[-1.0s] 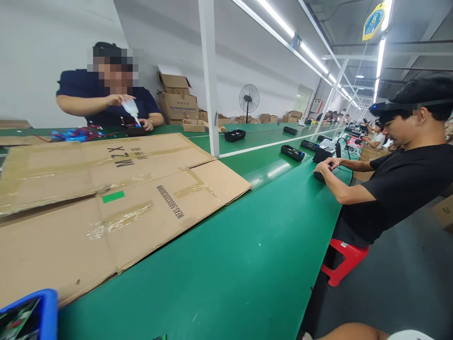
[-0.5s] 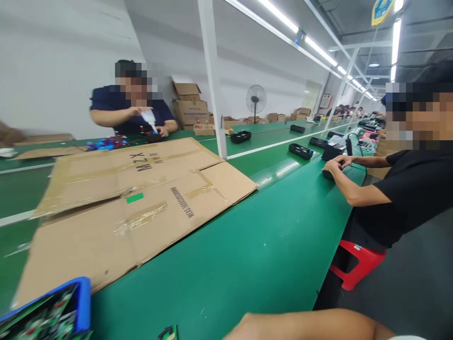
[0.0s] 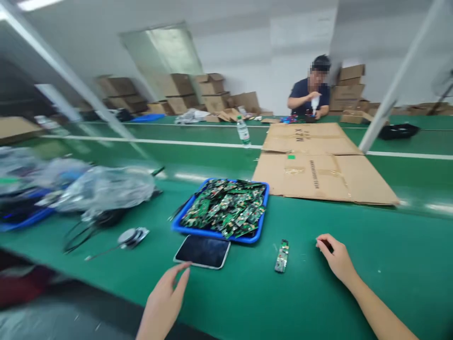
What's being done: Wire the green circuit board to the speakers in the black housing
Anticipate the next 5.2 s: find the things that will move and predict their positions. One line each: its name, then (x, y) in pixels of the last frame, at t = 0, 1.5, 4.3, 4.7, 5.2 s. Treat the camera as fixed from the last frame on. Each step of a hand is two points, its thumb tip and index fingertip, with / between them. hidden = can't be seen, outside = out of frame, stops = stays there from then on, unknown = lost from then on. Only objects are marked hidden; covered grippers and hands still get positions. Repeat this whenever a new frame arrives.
green circuit board: (282, 256) (282, 256) (282, 256) (286, 233) (291, 232)
smartphone in a light case: (202, 251) (186, 267) (195, 247) stops
left hand: (185, 272)/(186, 262) (195, 250)/(190, 244) (237, 250)/(234, 232) (290, 248)/(296, 233) (288, 239)/(289, 225)
right hand: (318, 241)/(316, 244) (312, 247)/(311, 247) (315, 235)/(311, 231) (328, 229)/(327, 227) (317, 184)/(314, 175)

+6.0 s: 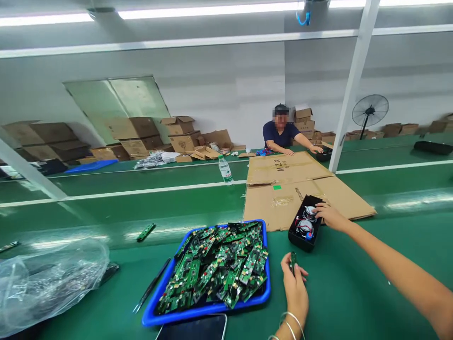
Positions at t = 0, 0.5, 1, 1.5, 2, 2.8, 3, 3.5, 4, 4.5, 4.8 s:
green circuit board: (293, 263) (294, 271) (308, 319) outside (319, 327) outside outside outside outside outside (357, 328)
black speaker housing: (306, 223) (359, 280) (378, 309) (376, 315) stops
left hand: (295, 263)/(290, 257) (297, 263)/(295, 261) (308, 306)/(300, 290) (303, 327)/(305, 316) (320, 334)/(311, 310) outside/(339, 339) outside/(339, 337) outside outside outside (367, 338)/(346, 323)
right hand: (325, 214)/(316, 216) (362, 300)/(361, 305) (390, 334)/(382, 328) (344, 292)/(336, 296) (363, 318)/(359, 315) (355, 337)/outside (357, 339)/outside outside outside (381, 299)/(377, 291) (377, 304)/(374, 306)

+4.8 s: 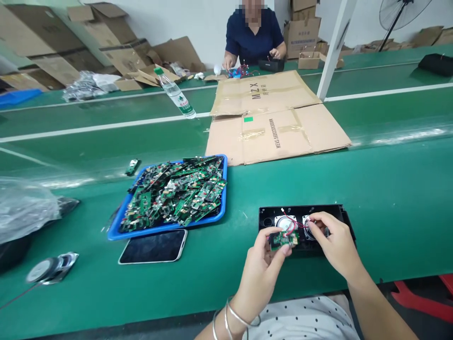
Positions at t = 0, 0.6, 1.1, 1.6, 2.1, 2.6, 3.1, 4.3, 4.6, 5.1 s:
green circuit board: (285, 239) (288, 232) (291, 239) (290, 241) (278, 243) (283, 240) (282, 244) (291, 237) stops
left hand: (288, 246)/(280, 235) (289, 239)/(288, 220) (287, 247)/(299, 230) (289, 246)/(298, 235) (281, 248)/(279, 234) (287, 246)/(283, 235) (283, 245)/(279, 235) (290, 243)/(294, 229) (292, 245)/(299, 231) (289, 245)/(298, 236)
right hand: (310, 222)/(307, 223) (302, 236)/(299, 240) (301, 238)/(300, 239) (300, 238)/(296, 234) (286, 246)/(282, 222) (313, 233)/(310, 232) (317, 229)/(309, 224) (305, 238)/(301, 239) (303, 240)/(301, 243) (302, 237)/(297, 227)

